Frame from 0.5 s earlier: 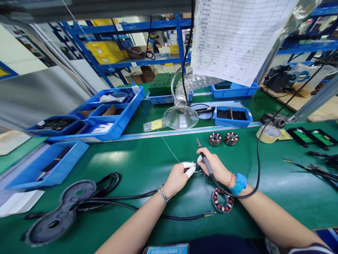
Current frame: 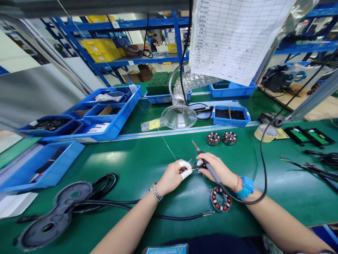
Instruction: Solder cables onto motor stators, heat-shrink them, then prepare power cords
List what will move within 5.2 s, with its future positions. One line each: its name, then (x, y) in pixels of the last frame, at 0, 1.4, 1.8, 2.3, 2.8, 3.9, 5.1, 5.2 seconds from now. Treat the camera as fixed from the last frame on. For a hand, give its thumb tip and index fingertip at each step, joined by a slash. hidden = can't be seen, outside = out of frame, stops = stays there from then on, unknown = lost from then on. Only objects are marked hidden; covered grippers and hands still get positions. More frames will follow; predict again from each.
black cable with stripped leads: (138, 201) (142, 196) (142, 196) (142, 196) (132, 200) (142, 196) stops
left hand: (192, 171)/(192, 173) (197, 168)/(198, 168) (196, 169)/(198, 167) (196, 169)/(198, 166) (191, 174)/(196, 165) (197, 172)/(200, 172) (197, 169)/(197, 175) (198, 170)/(197, 175)

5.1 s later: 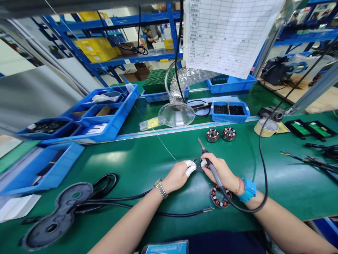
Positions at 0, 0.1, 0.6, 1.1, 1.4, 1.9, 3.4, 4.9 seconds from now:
gray soldering iron: (212, 169) (213, 169) (212, 169) (212, 168) (211, 168) (219, 167) (225, 155) (229, 201)
ring-shaped motor stator: (206, 166) (207, 166) (206, 166) (206, 166) (207, 166) (206, 164) (191, 138) (191, 138)
black cable with stripped leads: (143, 195) (143, 195) (144, 193) (144, 193) (145, 192) (131, 200) (149, 173) (147, 174)
black cable with stripped leads: (161, 214) (161, 214) (161, 214) (161, 214) (161, 214) (161, 214) (161, 214) (142, 206)
thin solder wire: (167, 149) (167, 149) (167, 150) (168, 149) (167, 150) (148, 151) (123, 124) (164, 161)
left hand: (196, 167)/(196, 172) (197, 167)/(197, 172) (197, 168)/(199, 170) (196, 169)/(201, 167) (198, 170)/(203, 166) (181, 177)/(184, 172) (157, 146)/(161, 143) (180, 201)/(187, 186)
right hand: (205, 168)/(201, 161) (205, 168)/(201, 160) (203, 169)/(200, 158) (203, 167)/(200, 158) (203, 166)/(199, 156) (211, 166)/(206, 153) (215, 157)/(213, 144) (211, 199)/(211, 188)

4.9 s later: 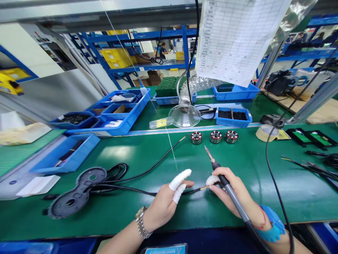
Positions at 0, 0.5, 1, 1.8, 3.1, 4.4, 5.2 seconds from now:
gray soldering iron: (228, 188) (227, 188) (228, 187) (233, 181) (251, 179) (252, 178) (254, 180)
thin solder wire: (173, 152) (169, 156) (172, 154) (181, 147) stops
left hand: (184, 186)/(192, 174) (205, 191)/(204, 195) (199, 182)/(194, 193) (203, 177)/(201, 183) (204, 172)/(203, 178) stops
right hand: (212, 187)/(212, 176) (209, 187)/(212, 175) (212, 185)/(211, 175) (216, 178)/(217, 169) (231, 175)/(226, 174) (234, 175)/(229, 174) (235, 177)/(230, 175)

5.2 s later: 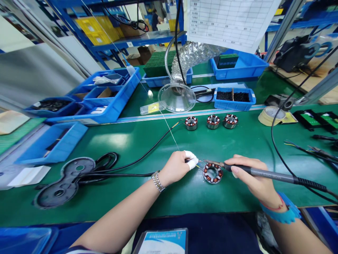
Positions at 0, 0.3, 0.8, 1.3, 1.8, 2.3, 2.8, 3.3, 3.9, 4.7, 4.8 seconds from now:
gray soldering iron: (252, 171) (250, 173) (250, 172) (250, 171) (252, 171) (251, 170) (221, 179) (220, 173) (222, 171) stops
black cable with stripped leads: (141, 175) (141, 175) (141, 175) (141, 175) (141, 174) (141, 175) (141, 176) (123, 181) (127, 180) (131, 181) (131, 181)
thin solder wire: (172, 132) (172, 132) (172, 132) (172, 132) (172, 132) (172, 132) (171, 133) (158, 135) (157, 132) (165, 131) (158, 138)
left hand: (197, 162)/(197, 166) (198, 162)/(197, 167) (197, 161)/(197, 166) (197, 161)/(197, 166) (197, 161)/(197, 166) (197, 162)/(198, 165) (200, 162)/(198, 167) (183, 163)/(182, 167) (177, 162)/(180, 166) (190, 161)/(193, 160) (190, 161)/(191, 161)
right hand: (231, 167)/(225, 165) (228, 169)/(222, 167) (228, 167)/(222, 166) (228, 167)/(222, 165) (230, 166)/(224, 164) (231, 164)/(227, 155) (208, 171)/(203, 163) (206, 169)/(206, 158) (205, 167)/(208, 152) stops

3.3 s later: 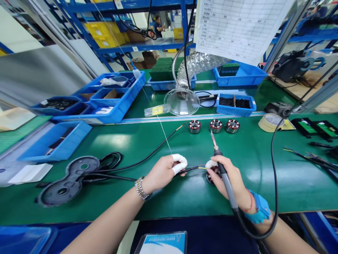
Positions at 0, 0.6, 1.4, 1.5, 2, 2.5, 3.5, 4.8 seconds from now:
gray soldering iron: (224, 175) (226, 173) (228, 171) (228, 171) (225, 172) (226, 172) (228, 178) (248, 190)
black cable with stripped leads: (132, 179) (135, 179) (139, 180) (139, 180) (140, 180) (141, 176) (142, 177) (144, 177)
thin solder wire: (165, 137) (164, 134) (171, 133) (165, 140) (165, 141) (169, 139) (174, 136) (173, 138)
left hand: (188, 164)/(187, 168) (183, 163)/(185, 167) (195, 163)/(197, 162) (195, 163)/(195, 163) (202, 172)/(203, 173) (202, 168)/(205, 171) (201, 171)/(198, 175) (198, 171)/(198, 175)
right hand: (210, 170)/(211, 160) (210, 169)/(213, 155) (210, 169)/(214, 154) (210, 169)/(214, 154) (207, 170)/(210, 155) (207, 169)/(213, 156) (212, 173)/(214, 162) (232, 183)/(225, 171)

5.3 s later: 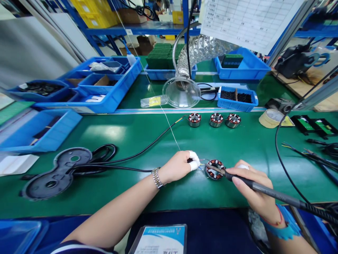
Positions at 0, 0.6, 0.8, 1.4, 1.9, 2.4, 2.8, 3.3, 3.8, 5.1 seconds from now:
gray soldering iron: (251, 184) (251, 182) (250, 181) (254, 180) (248, 179) (222, 179) (223, 175) (227, 178) (223, 185) (256, 200)
black cable with stripped leads: (142, 170) (143, 170) (143, 170) (143, 170) (143, 170) (133, 173) (141, 174) (138, 177) (143, 175) (143, 175)
thin solder wire: (172, 131) (172, 131) (173, 131) (173, 130) (172, 131) (162, 133) (168, 135) (168, 137) (171, 138) (173, 137)
left hand: (198, 165)/(199, 169) (199, 165)/(198, 169) (199, 164)/(198, 168) (199, 164)/(199, 167) (199, 163)/(199, 168) (198, 166)/(200, 171) (198, 169)/(199, 172) (203, 174)/(204, 176) (201, 175)/(201, 179) (200, 175)/(201, 179)
right hand: (234, 179)/(226, 172) (233, 176)/(226, 171) (232, 177)/(225, 170) (236, 176)/(229, 170) (231, 170)/(230, 164) (209, 171)/(207, 165) (207, 173)/(211, 159) (208, 175)/(213, 165) (213, 179)/(209, 173) (238, 192)/(229, 186)

